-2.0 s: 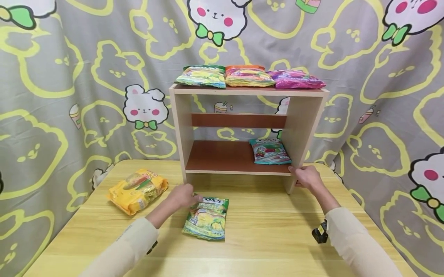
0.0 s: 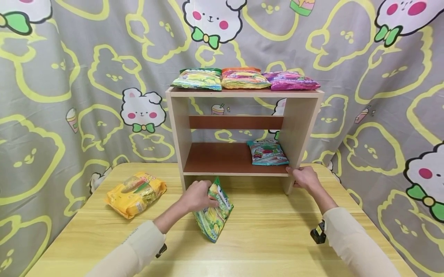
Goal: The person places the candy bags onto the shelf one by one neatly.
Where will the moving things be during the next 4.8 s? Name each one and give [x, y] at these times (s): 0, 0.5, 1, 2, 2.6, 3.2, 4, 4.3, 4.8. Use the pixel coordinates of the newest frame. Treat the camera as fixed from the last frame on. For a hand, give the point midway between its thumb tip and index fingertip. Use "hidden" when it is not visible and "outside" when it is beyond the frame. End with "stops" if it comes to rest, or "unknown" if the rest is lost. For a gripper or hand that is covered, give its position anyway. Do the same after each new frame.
green lemon candy bag: [214, 211] [215, 210] [220, 202] [223, 161] [225, 163] [228, 157] [231, 157] stops
left hand: [215, 199] [217, 199] [222, 190] [217, 155] [216, 156] [218, 151] [223, 156] [223, 159] [227, 152]

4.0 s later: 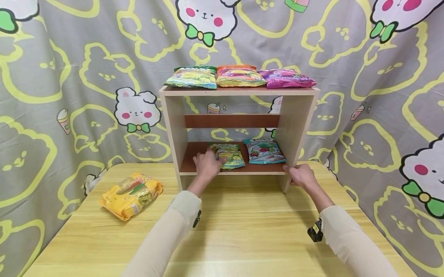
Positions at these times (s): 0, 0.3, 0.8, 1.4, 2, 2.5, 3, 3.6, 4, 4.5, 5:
left hand: [220, 155] [219, 158] [223, 152] [237, 169] [240, 169] [241, 167] unknown

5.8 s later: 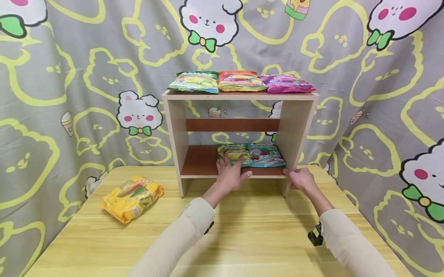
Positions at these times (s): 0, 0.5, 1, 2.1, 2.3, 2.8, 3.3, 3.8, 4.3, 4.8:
yellow mango candy bag: [132, 199] [132, 199] [132, 199] [132, 199] [132, 199] [135, 198] [141, 202] [148, 206] [165, 219] [182, 223]
left hand: [247, 163] [244, 154] [228, 185] [127, 184] [120, 186] [120, 190] unknown

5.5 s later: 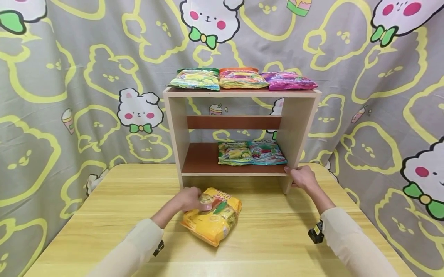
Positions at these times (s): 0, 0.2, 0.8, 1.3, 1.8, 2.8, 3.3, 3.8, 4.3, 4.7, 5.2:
yellow mango candy bag: [213, 216] [216, 215] [216, 216] [216, 216] [218, 214] [221, 212] [222, 211] [223, 212] [226, 211] stops
left hand: [205, 206] [208, 205] [207, 208] [207, 209] [210, 204] [215, 204] [215, 206] [216, 205] [218, 203] stops

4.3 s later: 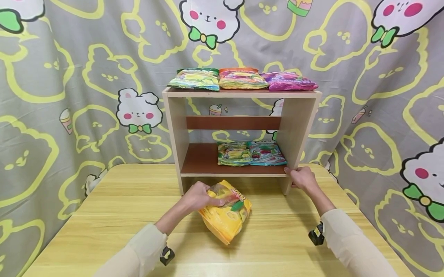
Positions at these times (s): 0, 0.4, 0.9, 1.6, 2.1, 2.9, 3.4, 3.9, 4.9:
yellow mango candy bag: [225, 212] [227, 211] [226, 210] [229, 204] [228, 189] [215, 148] [211, 143] [208, 147] [207, 146]
left hand: [218, 204] [219, 203] [218, 202] [222, 195] [221, 180] [204, 143] [200, 135] [194, 135] [197, 137]

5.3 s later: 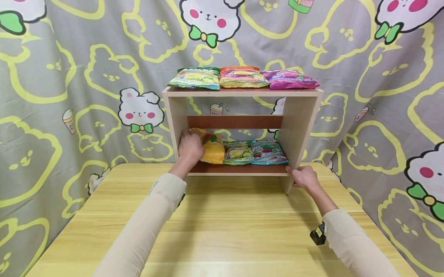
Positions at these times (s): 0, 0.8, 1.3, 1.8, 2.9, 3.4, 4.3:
left hand: [197, 142] [200, 146] [218, 145] [219, 148] unknown

